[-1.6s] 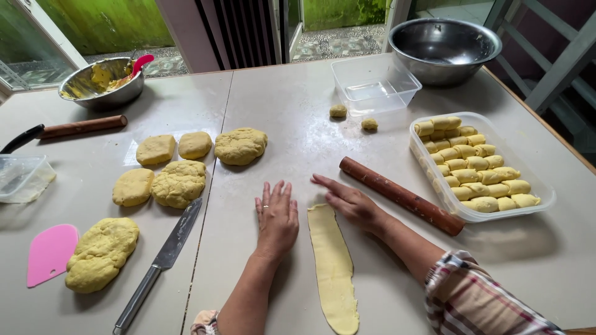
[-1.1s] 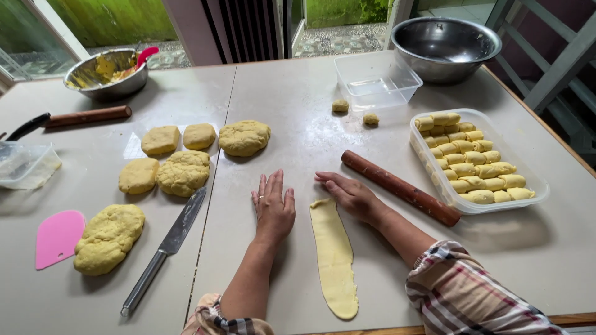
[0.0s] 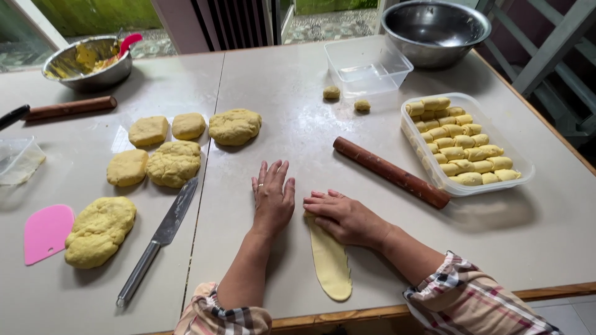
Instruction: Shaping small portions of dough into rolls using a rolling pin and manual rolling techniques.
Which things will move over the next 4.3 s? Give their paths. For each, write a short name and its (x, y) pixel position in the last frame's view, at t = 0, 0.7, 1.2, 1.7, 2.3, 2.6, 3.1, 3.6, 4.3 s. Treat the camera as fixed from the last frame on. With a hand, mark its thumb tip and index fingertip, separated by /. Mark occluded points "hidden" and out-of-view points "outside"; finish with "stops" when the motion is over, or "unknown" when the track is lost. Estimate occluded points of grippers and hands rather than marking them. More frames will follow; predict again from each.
small yellow dough portion: (329, 253) (332, 256) (339, 256) (337, 264) (334, 280) (337, 272) (338, 290) (322, 249) (305, 201)
left hand: (292, 183)/(288, 166) (285, 177)/(278, 160) (278, 171)/(269, 155) (283, 173)/(272, 157) (285, 179)/(274, 162) (281, 175)/(269, 158) (275, 172)/(264, 156) (275, 172)/(263, 154) (312, 200)/(292, 186)
right hand: (315, 219)/(304, 207) (296, 193)/(287, 186) (321, 192)/(303, 196) (314, 237)/(300, 220) (307, 251)/(294, 225) (291, 215)/(286, 196) (293, 256)/(291, 227) (336, 314)/(323, 299) (338, 195)/(338, 179)

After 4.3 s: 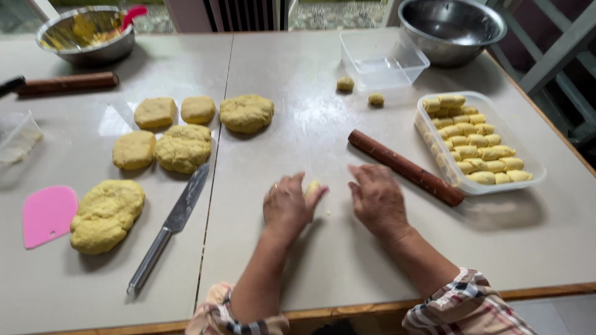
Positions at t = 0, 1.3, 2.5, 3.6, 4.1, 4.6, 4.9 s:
brown wooden rolling pin: (406, 167) (384, 201) (371, 177) (368, 175) (360, 171) (353, 156) (356, 155)
small yellow dough portion: (313, 190) (333, 202) stops
left hand: (323, 189)/(302, 174) (339, 208)/(325, 188) (333, 164)/(321, 147) (330, 155)/(323, 140) (322, 150)/(306, 134) (309, 127)/(292, 113) (307, 108)/(297, 95)
right hand: (350, 184)/(350, 168) (360, 206)/(351, 178) (345, 169)/(334, 159) (342, 186)/(339, 166) (333, 157)/(327, 140) (329, 156)/(330, 145) (334, 133)/(338, 139)

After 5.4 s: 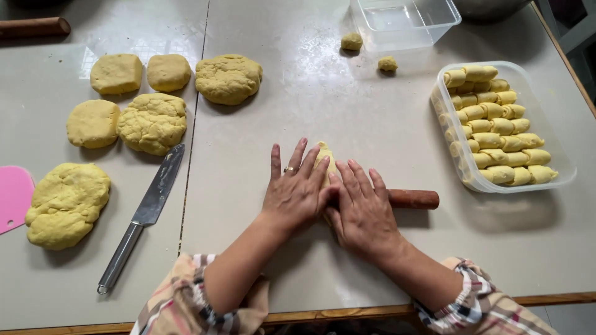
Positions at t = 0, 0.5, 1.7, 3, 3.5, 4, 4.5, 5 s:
brown wooden rolling pin: (365, 196) (356, 201) (365, 261) (345, 220) (346, 239) (346, 262) (362, 202) (349, 172)
left hand: (338, 187)/(326, 159) (322, 154)/(305, 133) (306, 258)/(305, 219) (326, 195)/(304, 164) (318, 224)/(305, 194) (321, 229)/(303, 192) (303, 194)/(286, 153) (322, 139)/(304, 115)
right hand: (325, 210)/(331, 175) (324, 159)/(322, 134) (347, 262)/(346, 227) (316, 208)/(319, 173) (339, 240)/(331, 200) (314, 255)/(315, 213) (343, 207)/(330, 182) (321, 152)/(320, 127)

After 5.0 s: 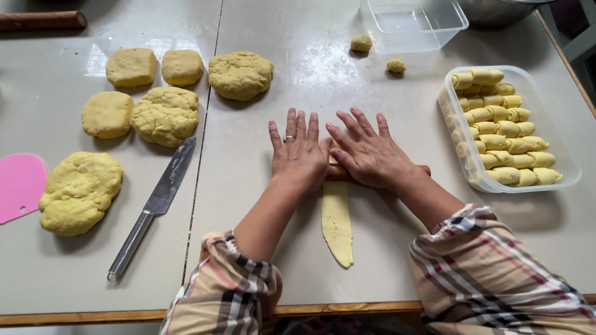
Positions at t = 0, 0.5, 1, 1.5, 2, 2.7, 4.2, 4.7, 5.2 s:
brown wooden rolling pin: (359, 172) (351, 150) (348, 134) (390, 113) stops
small yellow dough portion: (336, 207) (336, 207) (336, 207) (336, 207) (332, 193) (334, 198) (335, 203) (336, 205) (335, 209)
left hand: (332, 140)/(314, 116) (327, 119)/(313, 84) (310, 67)/(297, 39) (311, 126)/(308, 106) (309, 125)/(308, 129) (305, 125)/(304, 110) (327, 149)/(325, 148) (330, 170)/(321, 149) (297, 115)/(282, 98)
right hand: (331, 152)/(330, 128) (325, 161)/(333, 126) (326, 123)/(326, 103) (374, 110)/(381, 96) (347, 140)/(331, 103) (335, 129)/(326, 98) (330, 158)/(333, 153) (345, 154)/(334, 123) (321, 162)/(310, 147)

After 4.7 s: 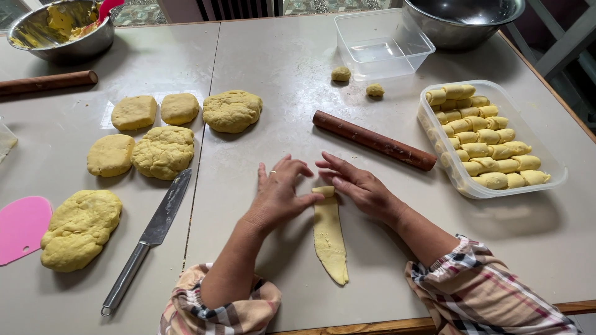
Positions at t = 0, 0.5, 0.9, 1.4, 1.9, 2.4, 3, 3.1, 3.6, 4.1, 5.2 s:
small yellow dough portion: (329, 234) (329, 238) (329, 245) (325, 252) (326, 271) (314, 280) (327, 298) (330, 304) (471, 148) (487, 85) (488, 87)
left hand: (322, 198)/(312, 179) (284, 149)/(270, 134) (281, 146)/(262, 130) (282, 146)/(260, 127) (281, 148)/(259, 128) (284, 149)/(263, 127) (285, 148)/(259, 126) (286, 151)/(262, 128) (307, 167)/(290, 137) (304, 173)/(288, 139) (303, 165)/(287, 132)
right hand: (334, 181)/(321, 153) (313, 191)/(301, 178) (324, 206)/(307, 181) (318, 224)/(300, 195) (314, 248)/(294, 224) (327, 264)/(307, 234) (341, 310)/(328, 273) (336, 316)/(330, 285) (471, 161)/(474, 141) (484, 91)/(486, 80) (389, 95)/(364, 82)

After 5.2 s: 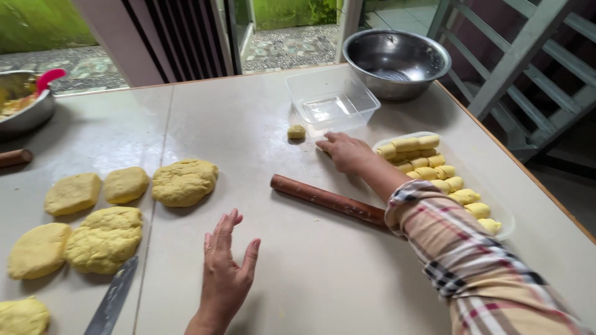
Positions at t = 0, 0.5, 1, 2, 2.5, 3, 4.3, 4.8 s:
brown wooden rolling pin: (332, 202) (332, 202) (348, 220) (346, 268) (329, 255) (333, 245) (324, 253) (338, 292)
small yellow dough portion: (325, 147) (296, 277) stops
left hand: (256, 245)/(235, 212) (251, 246)/(228, 217) (323, 279)/(315, 254) (299, 247)/(279, 226) (281, 221)/(258, 202) (301, 255)/(283, 223) (256, 206)/(248, 185) (312, 288)/(291, 254)
right hand: (341, 154)/(316, 142) (301, 252)/(312, 235) (342, 229)/(334, 200) (320, 276)/(302, 250) (309, 245)/(301, 212) (315, 275)/(305, 242) (306, 268)/(304, 242) outside/(311, 290)

